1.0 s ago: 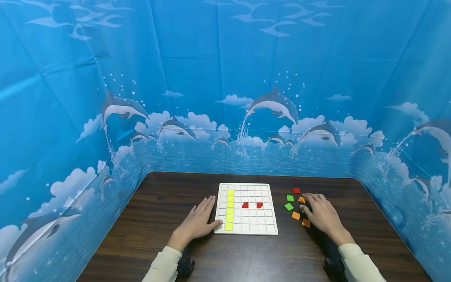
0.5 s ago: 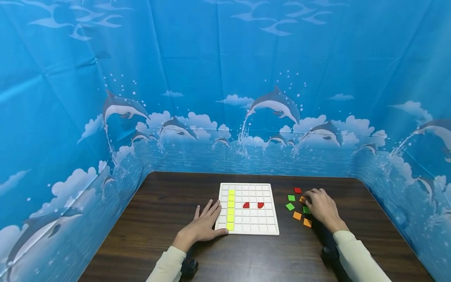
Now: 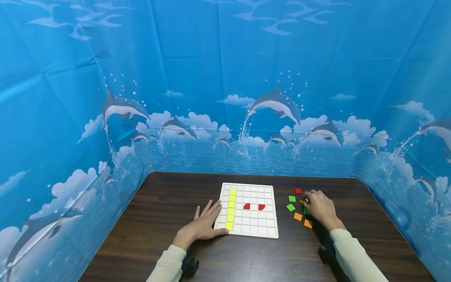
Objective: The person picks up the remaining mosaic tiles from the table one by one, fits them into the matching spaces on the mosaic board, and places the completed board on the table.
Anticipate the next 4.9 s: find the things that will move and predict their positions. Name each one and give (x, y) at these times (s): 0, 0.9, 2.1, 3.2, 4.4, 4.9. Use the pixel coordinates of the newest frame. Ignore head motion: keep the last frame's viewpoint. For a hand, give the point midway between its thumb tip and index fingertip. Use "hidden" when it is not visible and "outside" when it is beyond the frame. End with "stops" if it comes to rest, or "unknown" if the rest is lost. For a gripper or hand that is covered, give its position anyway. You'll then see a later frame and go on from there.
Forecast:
orange square tile: (304, 201) (305, 201) (285, 196) (262, 195) (250, 194) (247, 193)
right hand: (298, 203) (298, 204) (280, 201) (256, 198) (243, 196) (241, 196)

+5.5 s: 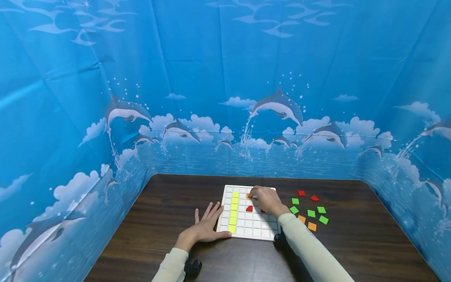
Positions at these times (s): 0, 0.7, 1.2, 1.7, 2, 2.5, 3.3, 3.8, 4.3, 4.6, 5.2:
orange square tile: (302, 219) (302, 219) hidden hidden hidden hidden (300, 219) (299, 219) (299, 220) (299, 219) (293, 214)
right hand: (244, 200) (248, 200) (258, 201) (269, 204) (277, 207) (287, 211) (295, 222) (295, 223) (294, 223) (293, 221) (288, 217)

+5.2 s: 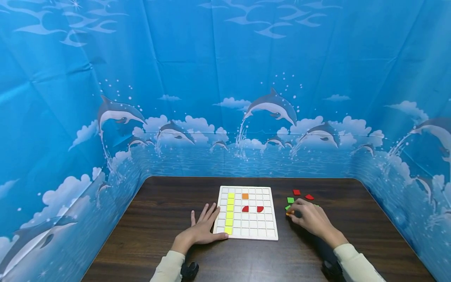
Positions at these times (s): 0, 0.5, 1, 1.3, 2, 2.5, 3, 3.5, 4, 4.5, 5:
orange square tile: (289, 214) (282, 208) (275, 204) (271, 201) (263, 198) (257, 197) (255, 196) stops
right hand: (283, 216) (276, 211) (268, 206) (264, 204) (256, 200) (251, 199) (248, 198) stops

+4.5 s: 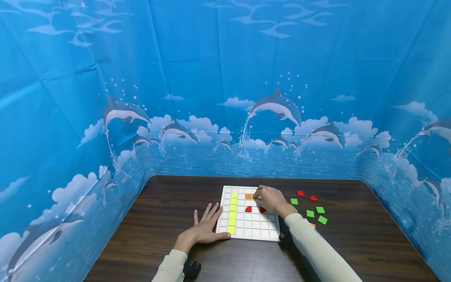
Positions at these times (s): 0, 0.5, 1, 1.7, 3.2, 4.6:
right hand: (249, 201) (251, 201) (255, 202) (264, 204) (296, 215) (304, 232)

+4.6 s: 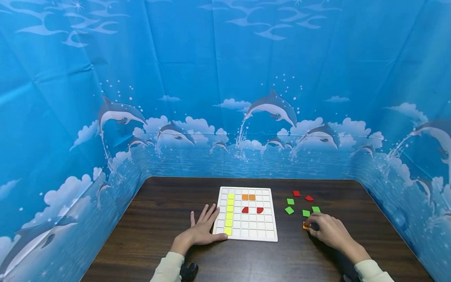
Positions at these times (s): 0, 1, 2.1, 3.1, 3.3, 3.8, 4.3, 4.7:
orange square tile: (306, 226) (300, 223) (278, 210) (268, 206) (266, 205) (262, 204) stops
right hand: (300, 231) (294, 226) (273, 213) (262, 210) (260, 208) (257, 207) stops

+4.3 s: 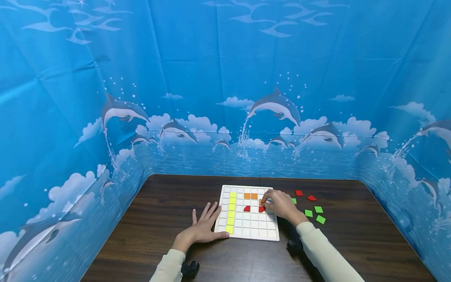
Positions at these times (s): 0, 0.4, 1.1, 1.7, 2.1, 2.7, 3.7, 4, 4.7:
right hand: (257, 205) (257, 206) (258, 206) (265, 203) (276, 200) (296, 198) (305, 200) (306, 202) (301, 199)

